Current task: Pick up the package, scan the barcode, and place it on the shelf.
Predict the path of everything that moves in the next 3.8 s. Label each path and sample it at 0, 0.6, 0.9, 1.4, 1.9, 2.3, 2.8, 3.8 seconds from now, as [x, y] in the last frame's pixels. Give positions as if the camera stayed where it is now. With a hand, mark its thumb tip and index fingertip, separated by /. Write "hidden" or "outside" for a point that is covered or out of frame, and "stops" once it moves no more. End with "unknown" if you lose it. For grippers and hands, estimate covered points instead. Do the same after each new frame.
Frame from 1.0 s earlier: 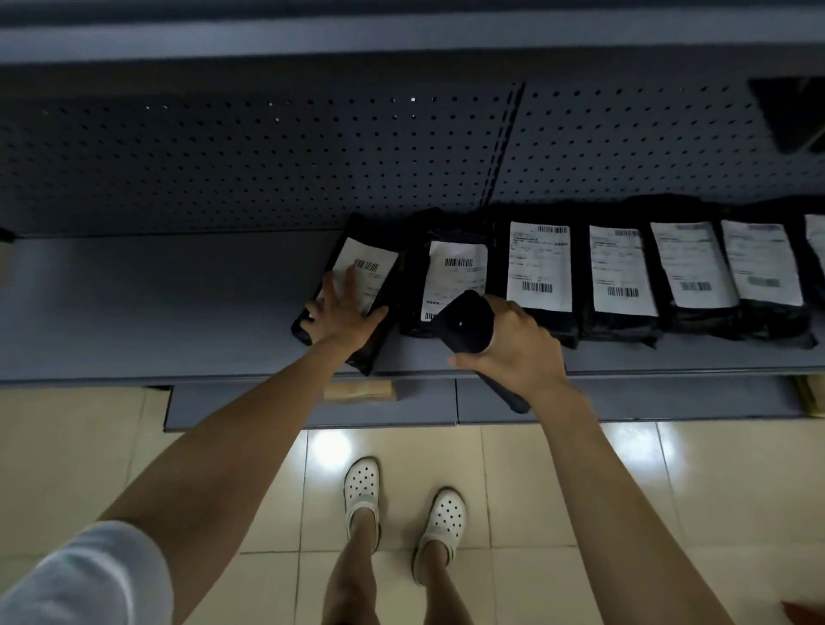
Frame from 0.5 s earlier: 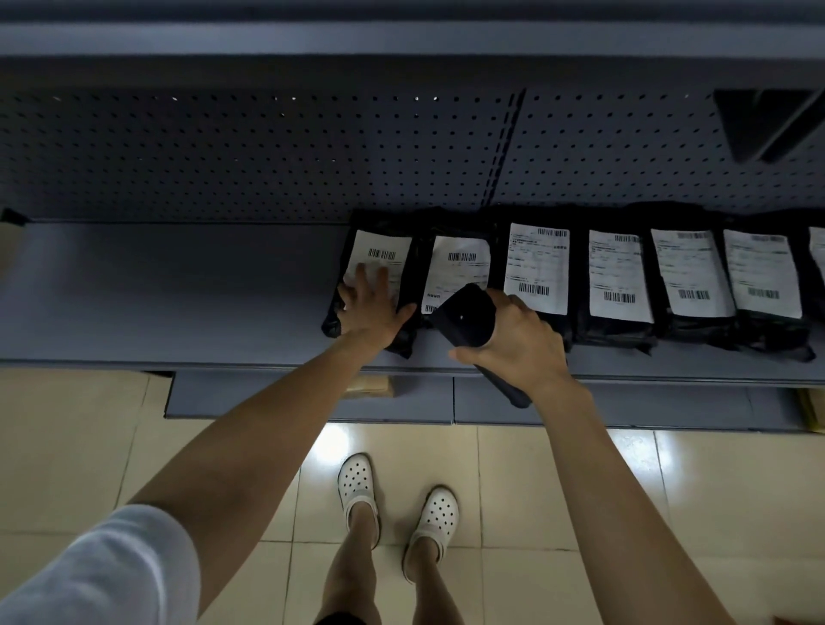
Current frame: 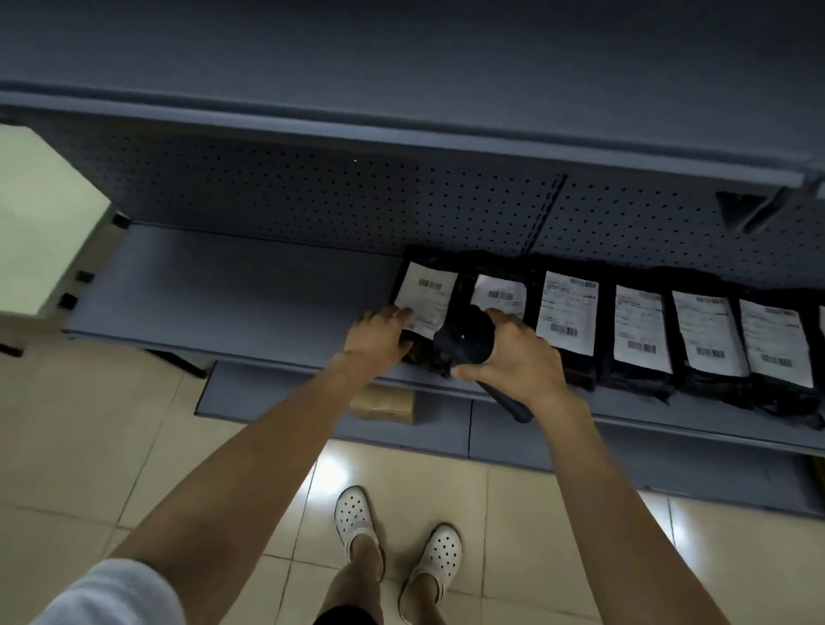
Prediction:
black handheld barcode scanner: [477, 352] [60, 371] outside outside outside outside outside [24, 263]
left hand: [408, 340]/[408, 308] outside outside outside outside outside outside outside
right hand: [448, 374]/[480, 315] [20, 428]/[69, 316] outside outside outside outside outside [5, 260]/[51, 249]

